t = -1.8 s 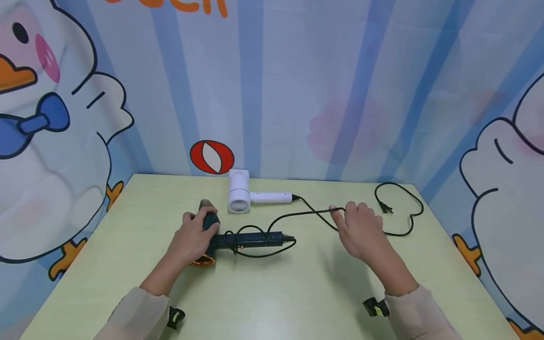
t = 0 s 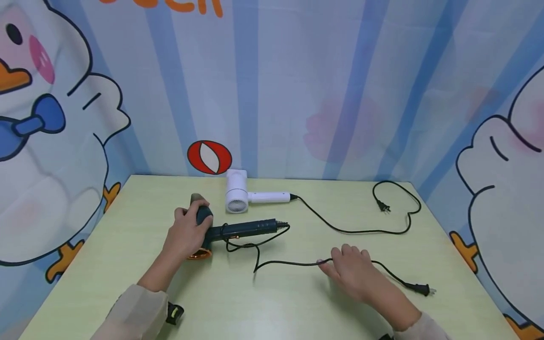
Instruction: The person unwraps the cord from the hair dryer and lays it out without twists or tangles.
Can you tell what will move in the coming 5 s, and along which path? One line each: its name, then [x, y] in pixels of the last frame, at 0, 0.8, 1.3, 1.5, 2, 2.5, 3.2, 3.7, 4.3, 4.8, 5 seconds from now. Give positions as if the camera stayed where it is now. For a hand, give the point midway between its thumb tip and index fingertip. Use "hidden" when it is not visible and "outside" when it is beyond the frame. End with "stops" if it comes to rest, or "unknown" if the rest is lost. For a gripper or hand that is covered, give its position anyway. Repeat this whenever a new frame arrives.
black power cord of the dark green hair dryer: [274, 262] [275, 269] [274, 272] [274, 271] [274, 271] [274, 271] [274, 271] [274, 271] [274, 270] [280, 256] [285, 249]
right hand: [322, 258] [328, 266] [337, 256] [335, 241] [326, 220] unknown

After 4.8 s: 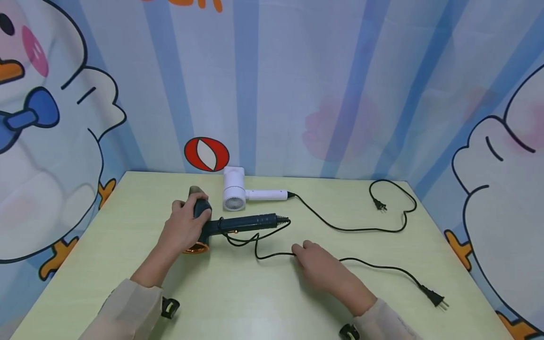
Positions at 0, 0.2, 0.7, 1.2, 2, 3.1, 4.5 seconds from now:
dark green hair dryer: [221, 226] [221, 225] [221, 225] [221, 227] [220, 230] [220, 240] [213, 233]
black power cord of the dark green hair dryer: [277, 254] [283, 247] [284, 246] [282, 240] [289, 227] [278, 212] [290, 231]
right hand: [295, 252] [301, 246] [301, 246] [299, 239] [298, 228] [301, 198] [306, 211]

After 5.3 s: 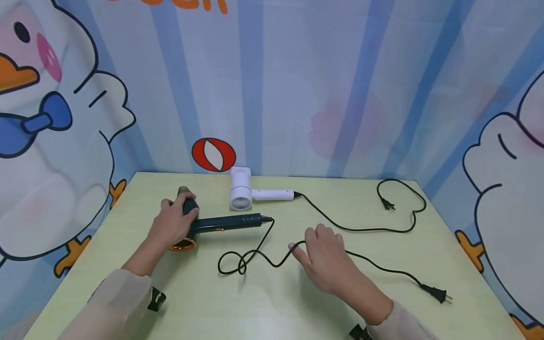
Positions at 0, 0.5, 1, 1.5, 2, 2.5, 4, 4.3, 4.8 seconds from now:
dark green hair dryer: [207, 225] [200, 222] [183, 220] [169, 218] [156, 222] stops
black power cord of the dark green hair dryer: [282, 261] [281, 270] [286, 284] [295, 277] [310, 242] [312, 240] [304, 228] [307, 227] [308, 223]
left hand: [201, 199] [194, 197] [178, 197] [165, 197] [154, 201] stops
right hand: [298, 244] [298, 255] [304, 273] [319, 272] [343, 259] [374, 264] [372, 253] [373, 257] [369, 260]

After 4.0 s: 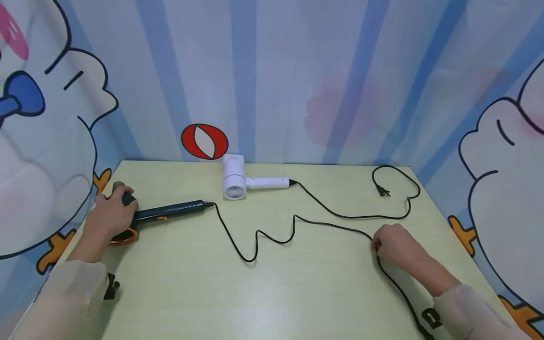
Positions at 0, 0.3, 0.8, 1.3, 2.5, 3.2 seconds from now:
dark green hair dryer: [147, 214] [147, 215] [146, 214] [147, 215] [144, 216] [136, 219]
black power cord of the dark green hair dryer: [299, 217] [303, 217] [303, 213] [299, 212] [339, 240] [334, 239]
right hand: [367, 242] [368, 245] [365, 248] [360, 253] [429, 267] [421, 271]

